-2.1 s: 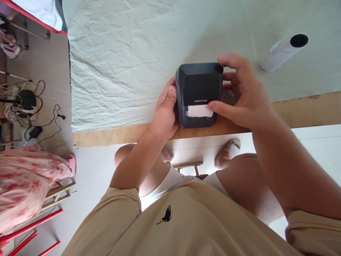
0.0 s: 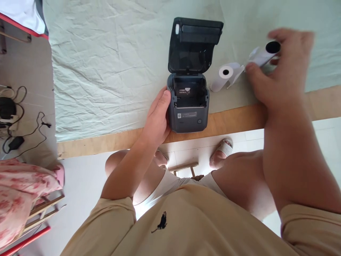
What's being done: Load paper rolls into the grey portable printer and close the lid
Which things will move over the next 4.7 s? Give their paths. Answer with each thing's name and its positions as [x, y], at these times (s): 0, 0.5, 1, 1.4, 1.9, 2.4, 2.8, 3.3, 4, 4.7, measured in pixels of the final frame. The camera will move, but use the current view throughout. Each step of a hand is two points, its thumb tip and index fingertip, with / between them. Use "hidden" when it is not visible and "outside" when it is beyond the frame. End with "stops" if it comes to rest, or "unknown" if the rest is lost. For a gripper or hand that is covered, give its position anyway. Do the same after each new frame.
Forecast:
thin white paper roll with wide black core: [263, 55] [253, 65] [281, 40] [188, 92] [191, 92] [190, 97] [188, 100] hidden hidden hidden
left hand: [164, 82]/[180, 91] [160, 82]/[180, 90] [181, 87]/[185, 87] [180, 90]/[186, 88] [182, 92]/[187, 85] [180, 89]/[187, 88] [193, 106]/[185, 88] [194, 114]/[179, 88] [186, 92]/[185, 92] [159, 83]/[177, 98]
right hand: [254, 73]/[266, 33] [242, 83]/[246, 46] [238, 69]/[270, 15] [199, 89]/[194, 99] [200, 94]/[188, 88] [212, 94]/[195, 87] [206, 98]/[196, 99] [203, 98]/[217, 95] [192, 106]/[211, 100] [194, 119]/[209, 102]

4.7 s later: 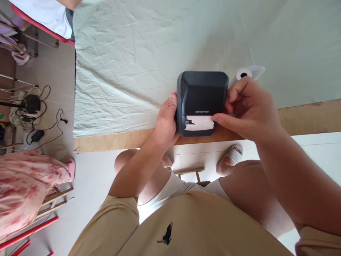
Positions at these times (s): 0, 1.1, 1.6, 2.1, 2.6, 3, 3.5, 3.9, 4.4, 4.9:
thick white paper roll with small core: [242, 77] [242, 77] [242, 77] [242, 77] [242, 77] [265, 62] [206, 91] [201, 98] hidden hidden
thin white paper roll with wide black core: hidden [206, 96] [230, 86] [259, 73] [292, 58] stops
left hand: [174, 84]/[190, 100] [181, 80]/[191, 108] [182, 85]/[197, 98] [183, 84]/[198, 95] [178, 86]/[188, 95] [181, 85]/[192, 97] [199, 90]/[196, 94] [208, 107]/[194, 95] [209, 116]/[191, 88] [198, 91]/[199, 90]
right hand: [206, 122]/[222, 105] [209, 105]/[212, 103] unknown

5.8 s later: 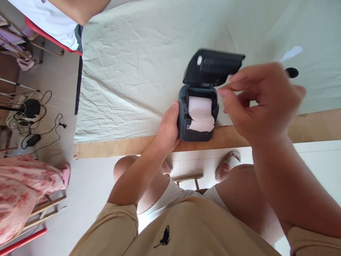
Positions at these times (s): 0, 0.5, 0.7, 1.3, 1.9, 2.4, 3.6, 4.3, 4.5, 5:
thick white paper roll with small core: [200, 107] [226, 103] [270, 84] [232, 87] stops
thin white paper roll with wide black core: [290, 73] [290, 73] [290, 73] [290, 73] [235, 96] [213, 102] [199, 113] hidden hidden hidden
left hand: [176, 92]/[191, 107] [183, 93]/[194, 109] [179, 92]/[191, 108] [179, 94]/[188, 110] [180, 95]/[185, 110] [182, 93]/[186, 113] [207, 118]/[192, 105] [198, 111]/[195, 107] [191, 101]/[195, 102] [175, 96]/[188, 107]
right hand: [224, 88]/[218, 92] [226, 106]/[226, 97] [270, 69]/[271, 69] [269, 74]/[293, 44] [228, 99]/[242, 78] [211, 105]/[202, 102] [231, 97]/[231, 65] [203, 116]/[205, 90] [203, 114]/[204, 90] [204, 120]/[205, 89]

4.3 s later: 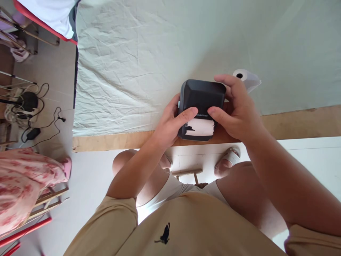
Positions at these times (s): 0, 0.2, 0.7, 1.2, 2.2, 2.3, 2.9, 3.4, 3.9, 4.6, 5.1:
thick white paper roll with small core: [239, 78] [239, 78] [239, 78] [239, 78] [239, 78] [239, 78] [239, 78] [239, 78] [239, 78] [238, 79] [205, 96]
thin white paper roll with wide black core: hidden hidden hidden hidden [201, 107] [202, 103] [204, 105] [336, 51] [286, 67] [293, 66] [293, 66]
left hand: [201, 103]/[197, 100] [193, 92]/[197, 95] [176, 88]/[189, 100] [200, 98]/[194, 102] [180, 86]/[187, 105] [180, 87]/[188, 104] [185, 90]/[190, 107] [183, 87]/[192, 103] [183, 86]/[187, 103] [182, 84]/[190, 103] [186, 86]/[191, 106]
right hand: [205, 110]/[208, 82] [205, 107]/[206, 82] [205, 113]/[208, 81] [206, 112]/[207, 80] [220, 93]/[220, 82] [225, 88]/[225, 77] [204, 111]/[204, 104] [264, 64]/[287, 41] [264, 81]/[275, 62] [223, 90]/[234, 64] [210, 102]/[202, 100]

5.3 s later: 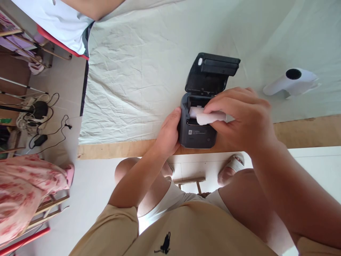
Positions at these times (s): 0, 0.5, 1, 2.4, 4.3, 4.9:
thick white paper roll with small core: [201, 113] [202, 116] hidden hidden [233, 94] [233, 94]
thin white paper roll with wide black core: [282, 81] [282, 81] [282, 81] [282, 81] [282, 79] [266, 85]
left hand: [183, 95]/[189, 114] [207, 125]/[191, 99] [202, 119]/[191, 101] [178, 96]/[185, 116] [183, 100]/[187, 116] [183, 101]/[185, 116]
right hand: [213, 112]/[205, 119] [226, 100]/[234, 85] [209, 114]/[209, 92] [204, 125]/[209, 95] [263, 87]/[282, 65] [252, 100]/[260, 74]

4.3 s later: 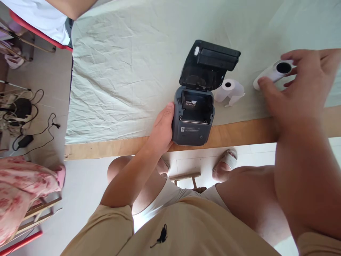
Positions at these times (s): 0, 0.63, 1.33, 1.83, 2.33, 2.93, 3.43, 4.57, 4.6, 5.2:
thin white paper roll with wide black core: [273, 75] [257, 81] [228, 91] [199, 101] [191, 109] hidden hidden [191, 105] [192, 105] [195, 107]
left hand: [175, 95]/[180, 112] [175, 96]/[178, 112] [177, 95]/[179, 112] [190, 104]/[189, 107] [190, 108]/[183, 95] [192, 118]/[181, 97] [181, 99]/[187, 98] [170, 92]/[182, 110] [170, 92]/[181, 111] [165, 89]/[186, 106]
right hand: [255, 82]/[273, 60] [244, 96]/[252, 69] unknown

